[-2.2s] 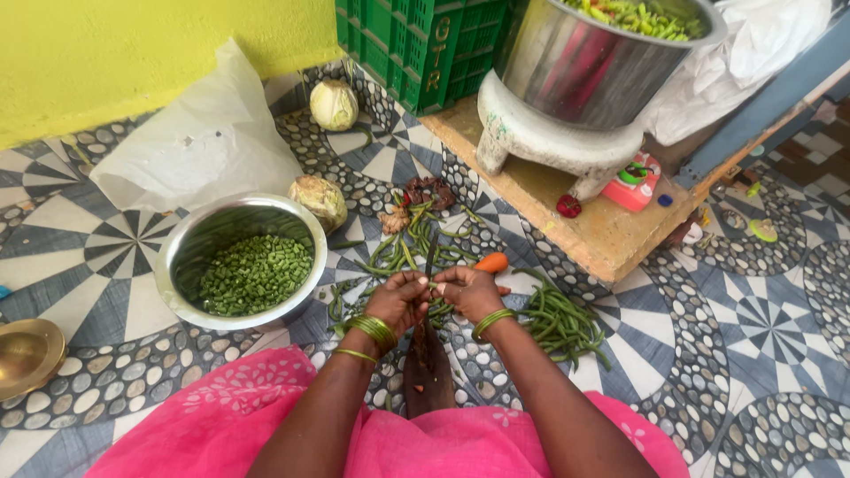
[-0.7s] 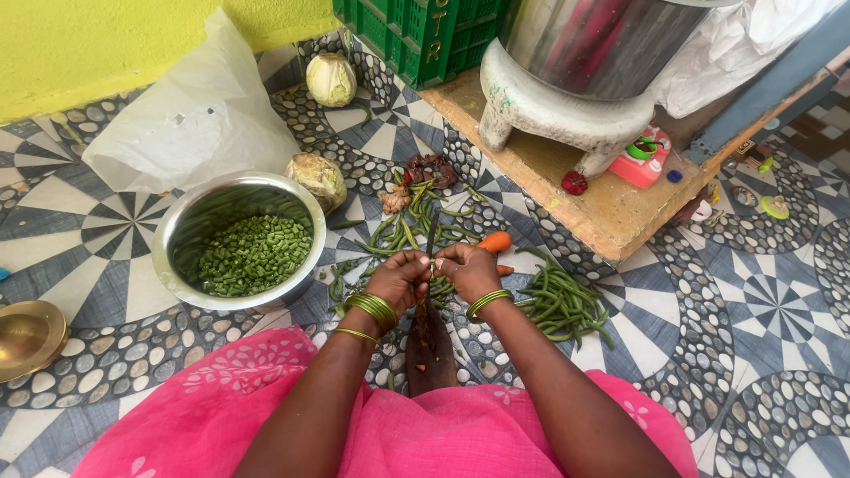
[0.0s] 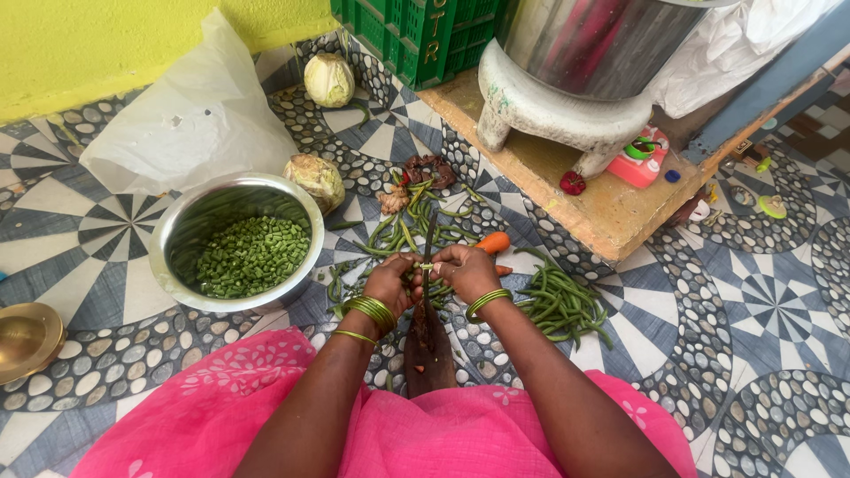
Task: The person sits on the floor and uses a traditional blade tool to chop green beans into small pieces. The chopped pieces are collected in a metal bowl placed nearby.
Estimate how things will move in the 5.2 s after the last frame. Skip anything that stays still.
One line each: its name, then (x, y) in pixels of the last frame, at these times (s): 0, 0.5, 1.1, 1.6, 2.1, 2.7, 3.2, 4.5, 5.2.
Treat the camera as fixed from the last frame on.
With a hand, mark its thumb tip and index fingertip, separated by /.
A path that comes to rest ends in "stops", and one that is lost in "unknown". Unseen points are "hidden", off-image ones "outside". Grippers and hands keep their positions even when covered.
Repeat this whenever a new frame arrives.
green bean: (426, 267) (433, 269) (429, 282) (429, 270) (346, 232) hidden hidden hidden hidden
green bean: hidden hidden hidden hidden hidden (441, 262) (439, 297) (435, 269) (430, 272)
left hand: (410, 259)/(416, 259) (414, 267)/(418, 268) (417, 277)/(417, 276) (423, 269)/(420, 266) (344, 211)/(351, 213) (371, 242)/(373, 235) (426, 276)/(424, 276) (427, 271)/(423, 267) (405, 268)/(407, 267)
right hand: (435, 267)/(433, 263) (440, 273)/(436, 267) (435, 285)/(434, 283) (434, 270)/(435, 268) (460, 267)/(450, 266) (452, 258)/(449, 255) (439, 276)/(438, 280) (438, 278)/(436, 271) (441, 277)/(436, 272)

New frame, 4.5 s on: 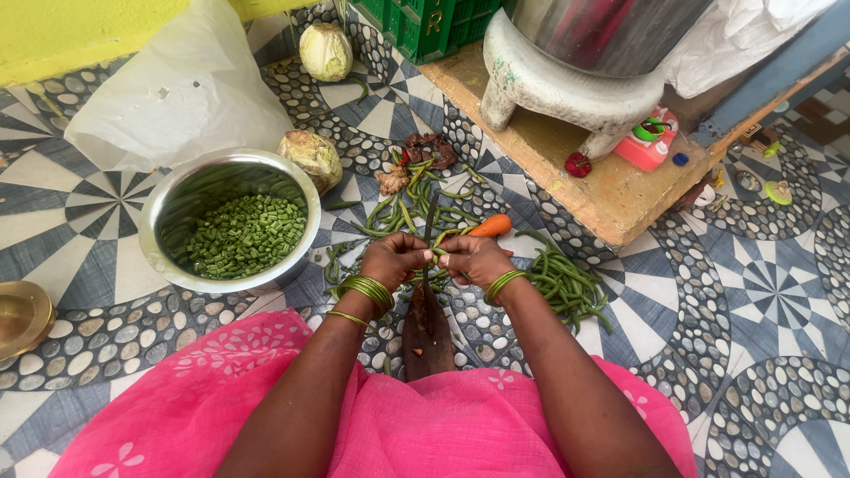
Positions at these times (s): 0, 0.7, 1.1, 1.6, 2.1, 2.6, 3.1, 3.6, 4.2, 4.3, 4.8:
green bean: (437, 252) (432, 255) (431, 254) (431, 276) (433, 254) (431, 258) (437, 261) (435, 248) stops
left hand: (429, 253)/(425, 250) (406, 250)/(408, 249) (424, 251)/(422, 251) (414, 266)/(411, 267) (426, 251)/(424, 250) (413, 259)/(414, 257) (425, 260)/(423, 261) (426, 244)/(425, 242) (410, 240)/(418, 245) (416, 239)/(422, 243) (430, 252)/(428, 249)
right hand: (440, 261)/(438, 254) (443, 260)/(438, 255) (437, 255)/(437, 250) (437, 279)/(438, 273) (438, 255)/(436, 249) (440, 265)/(435, 257) (442, 264)/(441, 261) (440, 248)/(438, 243) (448, 255)/(442, 249) (443, 253)/(440, 248) (440, 252)/(440, 252)

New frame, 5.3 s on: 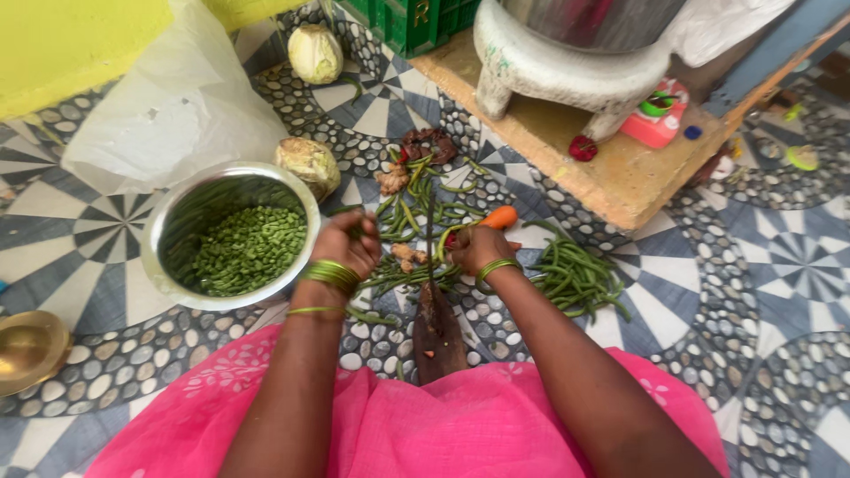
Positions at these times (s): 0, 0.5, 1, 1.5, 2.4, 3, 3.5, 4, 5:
green bean: hidden hidden (445, 239) (440, 257) (442, 249) (437, 250) (439, 277) (435, 257) (440, 268)
left hand: (358, 214)/(360, 216) (252, 195)/(214, 199) (403, 232)/(402, 224) (432, 255)/(430, 254) (431, 249)/(433, 247) (419, 257)/(422, 257) (424, 262)/(425, 265) (429, 255)/(429, 256) (412, 273)/(416, 273)
right hand: (451, 257)/(458, 252) (418, 236)/(415, 228) (463, 227)/(456, 227) (451, 255)/(448, 258) (448, 250)/(446, 248) (450, 252)/(442, 248) (447, 260)/(446, 262) (441, 257)/(440, 258) (449, 265)/(444, 260)

